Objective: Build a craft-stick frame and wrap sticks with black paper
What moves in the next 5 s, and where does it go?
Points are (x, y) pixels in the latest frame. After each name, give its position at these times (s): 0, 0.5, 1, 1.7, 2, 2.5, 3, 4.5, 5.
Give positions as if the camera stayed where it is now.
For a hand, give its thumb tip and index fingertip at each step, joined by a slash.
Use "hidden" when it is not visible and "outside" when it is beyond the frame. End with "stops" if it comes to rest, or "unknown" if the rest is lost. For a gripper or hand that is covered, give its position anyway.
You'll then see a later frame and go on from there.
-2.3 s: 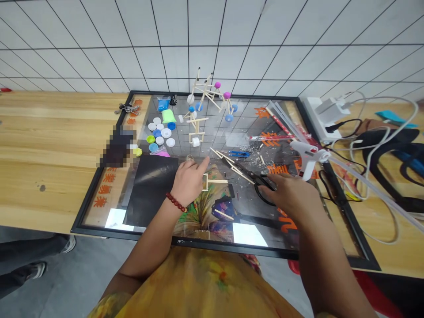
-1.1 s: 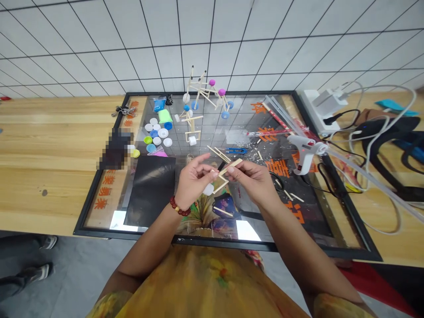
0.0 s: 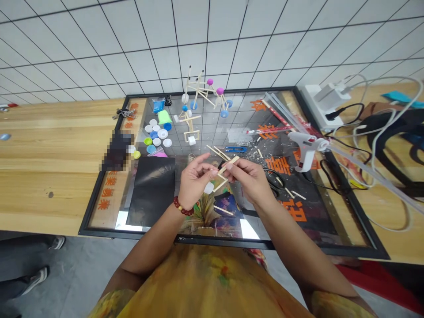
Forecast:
stick frame with white cap: (218, 179) (218, 180) (218, 183) (225, 184) (221, 185) (220, 185) (221, 185) (207, 171) (208, 168)
flat wooden craft stick: (229, 165) (231, 165) (232, 166) (236, 166) (232, 165) (230, 165) (229, 162) (204, 148) (207, 144)
left hand: (219, 171)/(210, 155) (224, 174)/(222, 182) (226, 176)/(224, 180) (226, 177)/(232, 178) (230, 179)/(228, 187) (229, 179)/(228, 186) (229, 179)/(231, 180) (202, 160)/(206, 159) (205, 161)/(208, 157)
right hand: (225, 165)/(225, 172) (229, 162)/(230, 172) (230, 162)/(231, 173) (229, 166)/(234, 173) (222, 170)/(229, 171) (221, 170)/(226, 172) (237, 162)/(233, 161) unknown

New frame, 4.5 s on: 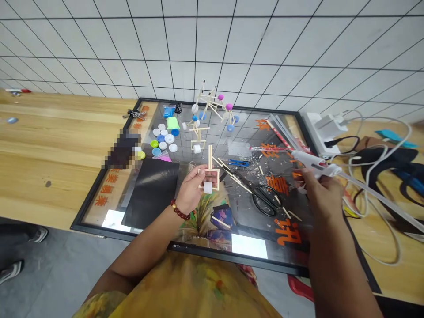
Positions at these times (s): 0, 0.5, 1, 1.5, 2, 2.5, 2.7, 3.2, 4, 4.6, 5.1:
stick frame with white cap: (211, 180) (212, 177) (218, 174) (229, 190) (228, 196) (229, 199) (227, 197) (227, 198) (225, 195) (228, 194) (229, 197)
flat wooden craft stick: (210, 157) (213, 154) (242, 166) (240, 167) (240, 177) (237, 182) (241, 181) (241, 180) (239, 180) (275, 169) (247, 187)
white hot glue gun: hidden (302, 170) (294, 179) stops
left hand: (209, 169)/(211, 168) (211, 170)/(214, 167) (218, 185)/(221, 166) (223, 184)/(221, 170) (231, 186)/(231, 192) (232, 188)/(231, 194) (229, 185)/(228, 193) (230, 185)/(230, 193) (228, 182)/(227, 189) (228, 184)/(228, 194) (232, 189)/(228, 198)

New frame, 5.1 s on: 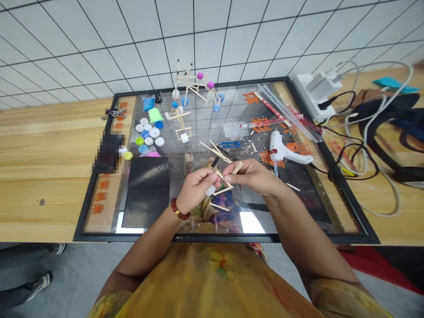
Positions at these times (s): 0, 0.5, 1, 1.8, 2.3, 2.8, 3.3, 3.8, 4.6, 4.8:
stick frame with white cap: (220, 183) (220, 181) (215, 172) (209, 178) (211, 180) (211, 175) (217, 180) (210, 188) (208, 176) (209, 176)
flat wooden craft stick: (237, 169) (237, 166) (238, 160) (224, 183) (233, 178) (239, 167) (252, 156) (237, 173) (239, 178) (234, 181)
left hand: (221, 174)/(220, 183) (218, 174)/(219, 176) (226, 184)/(218, 164) (213, 171)/(215, 179) (215, 172)/(216, 180) (216, 171)/(214, 168) (214, 169)/(214, 173) (217, 173)/(215, 172) (215, 172)/(219, 174) (215, 171)/(219, 177)
right hand: (222, 180)/(222, 181) (226, 176)/(225, 178) (221, 167)/(222, 170) (217, 173)/(217, 175) (221, 175)/(221, 180) (221, 170)/(221, 175) (227, 158)/(227, 163) (215, 175)/(211, 171) (219, 171)/(216, 172) (221, 169)/(220, 171)

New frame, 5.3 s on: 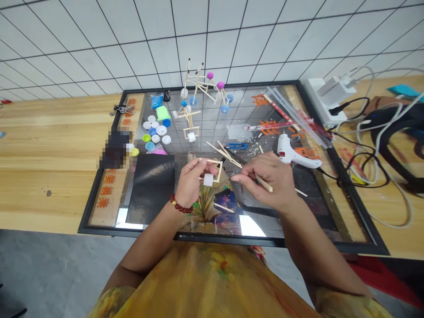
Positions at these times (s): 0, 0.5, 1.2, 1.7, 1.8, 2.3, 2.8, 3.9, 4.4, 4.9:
stick frame with white cap: (211, 171) (221, 180) (224, 183) (224, 183) (224, 183) (225, 183) (225, 183) (213, 166) (213, 166) (217, 179)
flat wooden craft stick: (263, 183) (248, 158) (233, 164) (234, 165) (234, 165) (237, 164) (233, 165) (239, 162) (232, 165) (228, 168)
left hand: (209, 158)/(214, 163) (221, 166)/(224, 172) (225, 168)/(223, 182) (227, 170)/(223, 179) (229, 171)/(224, 179) (228, 170)/(225, 179) (229, 171)/(224, 181) (217, 167)/(210, 149) (226, 181)/(237, 160) (224, 170)/(226, 173)
right hand: (231, 177)/(242, 179) (240, 161)/(239, 158) (227, 163)/(230, 164) (227, 165)/(231, 165) (226, 165)/(230, 165) (230, 167)/(233, 168) (225, 166)/(231, 167) (235, 162)/(233, 163) (225, 170)/(224, 166) (233, 166)/(223, 162)

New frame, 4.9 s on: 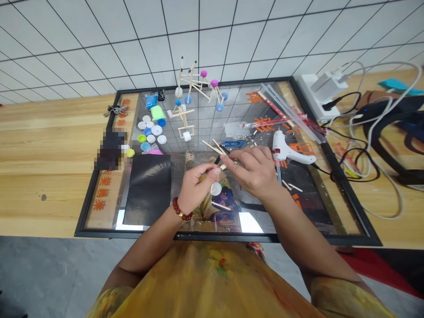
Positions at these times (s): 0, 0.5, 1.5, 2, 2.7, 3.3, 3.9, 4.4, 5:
stick frame with white cap: (213, 178) (209, 176) (215, 169) (217, 166) (215, 184) (220, 196) (217, 195) (214, 184) (214, 183)
flat wooden craft stick: (223, 166) (223, 159) (237, 162) (232, 162) (250, 157) (237, 174) (232, 167) (230, 163) (227, 164)
right hand: (229, 164)/(218, 161) (231, 159)/(227, 145) (222, 163)/(218, 160) (225, 164)/(220, 160) (229, 161)/(216, 155) (223, 183)/(205, 175) (224, 175)/(212, 168) (225, 164)/(224, 165) (223, 163)/(222, 167)

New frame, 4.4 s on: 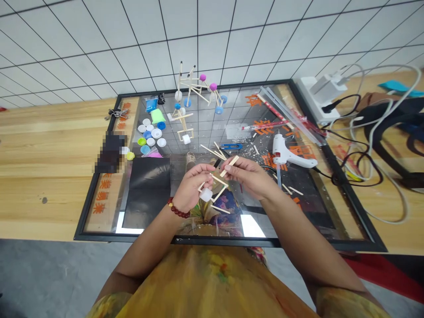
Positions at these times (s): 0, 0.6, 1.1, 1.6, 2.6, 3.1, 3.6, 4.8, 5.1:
stick frame with white cap: (213, 187) (213, 186) (212, 185) (202, 185) (201, 177) stops
flat wooden craft stick: (229, 166) (226, 167) (224, 168) (225, 172) (226, 165) (222, 177) (216, 176) (220, 173) (216, 174)
left hand: (214, 177)/(214, 171) (213, 175)/(213, 169) (212, 175)/(212, 169) (203, 175)/(207, 173) (201, 184)/(202, 163) (203, 184)/(204, 161) (204, 184)/(205, 161) (203, 184)/(202, 158) (203, 185)/(201, 158)
right hand: (224, 167)/(223, 168) (222, 167)/(221, 170) (217, 171)/(217, 173) (216, 177)/(224, 173) (222, 168)/(222, 168) (224, 178)/(220, 177) (219, 174)/(216, 176) (230, 177)/(227, 172) (218, 174)/(215, 173)

